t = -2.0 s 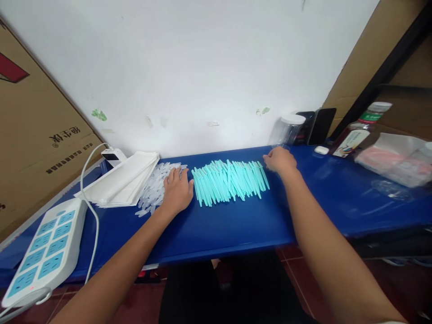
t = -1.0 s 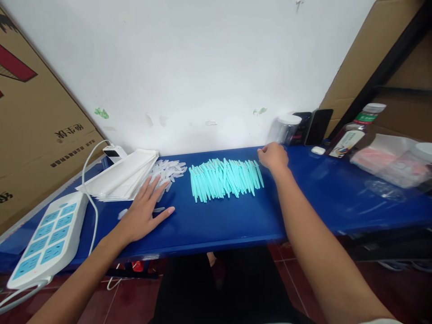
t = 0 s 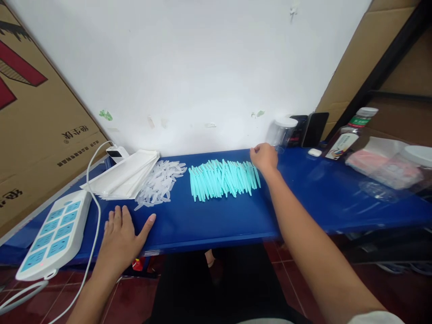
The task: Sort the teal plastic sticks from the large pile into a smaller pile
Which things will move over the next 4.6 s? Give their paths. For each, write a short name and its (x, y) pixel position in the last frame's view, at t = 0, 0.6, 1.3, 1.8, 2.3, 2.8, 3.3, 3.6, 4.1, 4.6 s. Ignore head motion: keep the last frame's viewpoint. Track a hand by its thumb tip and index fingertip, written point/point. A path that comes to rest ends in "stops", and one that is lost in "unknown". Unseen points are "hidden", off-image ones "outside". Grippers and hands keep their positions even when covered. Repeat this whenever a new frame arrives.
handful of clear plastic caps: hidden hidden hidden hidden hidden hidden hidden (181, 168) (167, 155) hidden
left hand: (152, 221)/(129, 202) (181, 194)/(168, 171) (183, 156)/(180, 159) (187, 171)/(183, 169) (185, 167)/(181, 171) (180, 159)/(184, 157) (188, 167)/(185, 165) (186, 171)/(184, 172) (166, 149)/(167, 152) (187, 166)/(175, 167)
right hand: (253, 150)/(252, 154) (248, 150)/(247, 154) (224, 150)/(230, 158) (219, 156)/(229, 166) stops

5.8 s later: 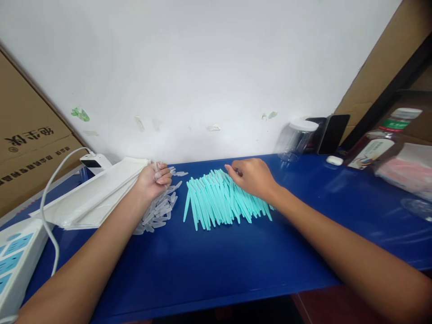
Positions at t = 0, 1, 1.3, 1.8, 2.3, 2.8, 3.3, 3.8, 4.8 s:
left hand: (167, 167)/(158, 167) (162, 164)/(159, 163) (176, 164)/(165, 177) (182, 174)/(175, 180) (189, 180)/(173, 184) (192, 194)/(178, 188) (188, 186)/(177, 192) (177, 156)/(165, 173) (186, 181)/(177, 185)

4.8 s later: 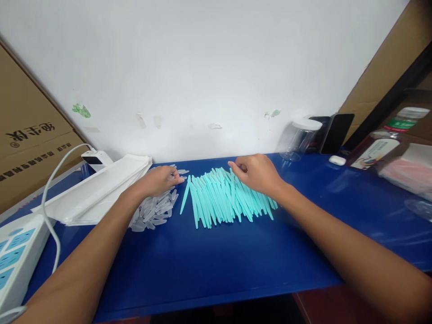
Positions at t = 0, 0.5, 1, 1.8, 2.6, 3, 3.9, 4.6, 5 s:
small bunch of teal plastic sticks: hidden hidden (242, 182) (237, 171) (229, 170) (227, 173) (225, 174) (222, 177) (220, 180)
handful of clear plastic caps: hidden (193, 174) (194, 173) (196, 171) (199, 168) (203, 170) (210, 174) (203, 177) (200, 180)
left hand: (186, 179)/(177, 183) (199, 173)/(194, 179) (197, 174)/(194, 178) (197, 173)/(193, 177) (196, 170)/(195, 171) (198, 171)/(199, 171) (209, 177)/(207, 174) (205, 179)/(195, 187) (205, 181)/(197, 187)
right hand: (232, 163)/(245, 175) (235, 185)/(240, 187) (236, 185)/(240, 187) (232, 170)/(238, 173) (229, 170)/(225, 172) (228, 174)/(225, 174) (225, 173)/(221, 174) (223, 174)/(223, 180) (220, 179)/(221, 182)

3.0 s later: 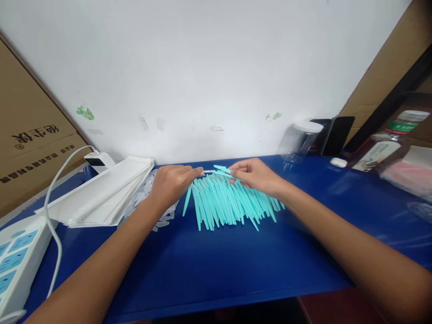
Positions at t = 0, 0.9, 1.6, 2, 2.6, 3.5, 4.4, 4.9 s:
small bunch of teal plastic sticks: (229, 175) (227, 176) (224, 179) (223, 182) (223, 184) (221, 186) (221, 188) (219, 189)
handful of clear plastic caps: (205, 172) (212, 176) (205, 179) (202, 182) (201, 184) (200, 186) (202, 188) (202, 191)
left hand: (200, 173)/(201, 173) (211, 179)/(209, 176) (207, 181)/(197, 189) (207, 183)/(199, 189) (203, 186)/(199, 191) (208, 189)/(208, 185) (205, 188)/(213, 171) (211, 191)/(215, 173)
right hand: (231, 176)/(227, 176) (228, 175)/(223, 176) (225, 176)/(226, 181) (222, 181)/(223, 184) (225, 187)/(219, 183) (225, 187)/(220, 186) (219, 186)/(215, 185) (218, 186)/(214, 189)

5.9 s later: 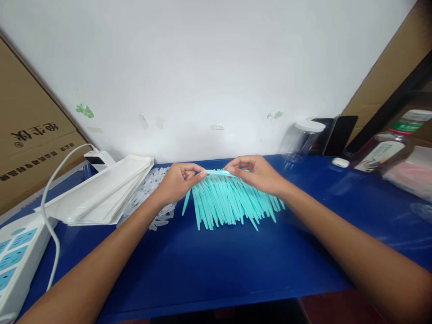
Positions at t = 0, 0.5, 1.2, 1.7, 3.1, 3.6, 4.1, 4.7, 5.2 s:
small bunch of teal plastic sticks: (227, 174) (226, 170) (226, 177) (235, 170) (289, 171) stops
single teal plastic stick: (187, 198) (187, 198) (187, 198) (187, 198) (187, 198) (187, 198) (187, 198) (186, 196) (186, 172)
left hand: (208, 174)/(206, 179) (205, 169)/(201, 175) (209, 174)/(207, 179) (208, 169)/(206, 174) (206, 167)/(205, 175) (203, 160)/(208, 174) (191, 163)/(191, 175) (192, 195)/(182, 197) (190, 175)/(186, 178)
right hand: (226, 169)/(225, 173) (226, 169)/(231, 173) (224, 176)/(227, 183) (230, 174)/(233, 178) (279, 167)/(284, 169) (265, 153)/(265, 154) (244, 165)/(246, 169) stops

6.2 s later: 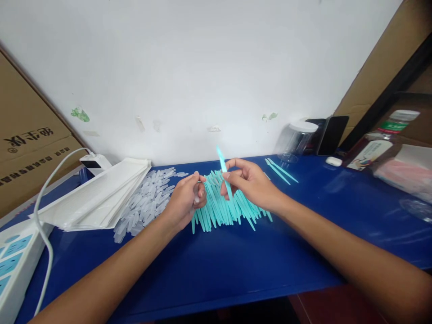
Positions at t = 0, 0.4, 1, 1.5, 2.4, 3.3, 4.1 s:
single teal plastic stick: (225, 174) (214, 174) (214, 187) (222, 175) (221, 173) (220, 181) (269, 157)
left hand: (203, 168)/(205, 181) (197, 164)/(192, 182) (207, 175)/(207, 193) (204, 171)/(215, 192) (202, 166)/(197, 191) (202, 164)/(196, 179) (197, 167)/(200, 176)
right hand: (219, 175)/(224, 176) (218, 176)/(217, 185) (200, 221)/(211, 210) (209, 197)/(212, 197) (224, 169)/(214, 186) (220, 179)/(218, 184) (264, 155)/(265, 158)

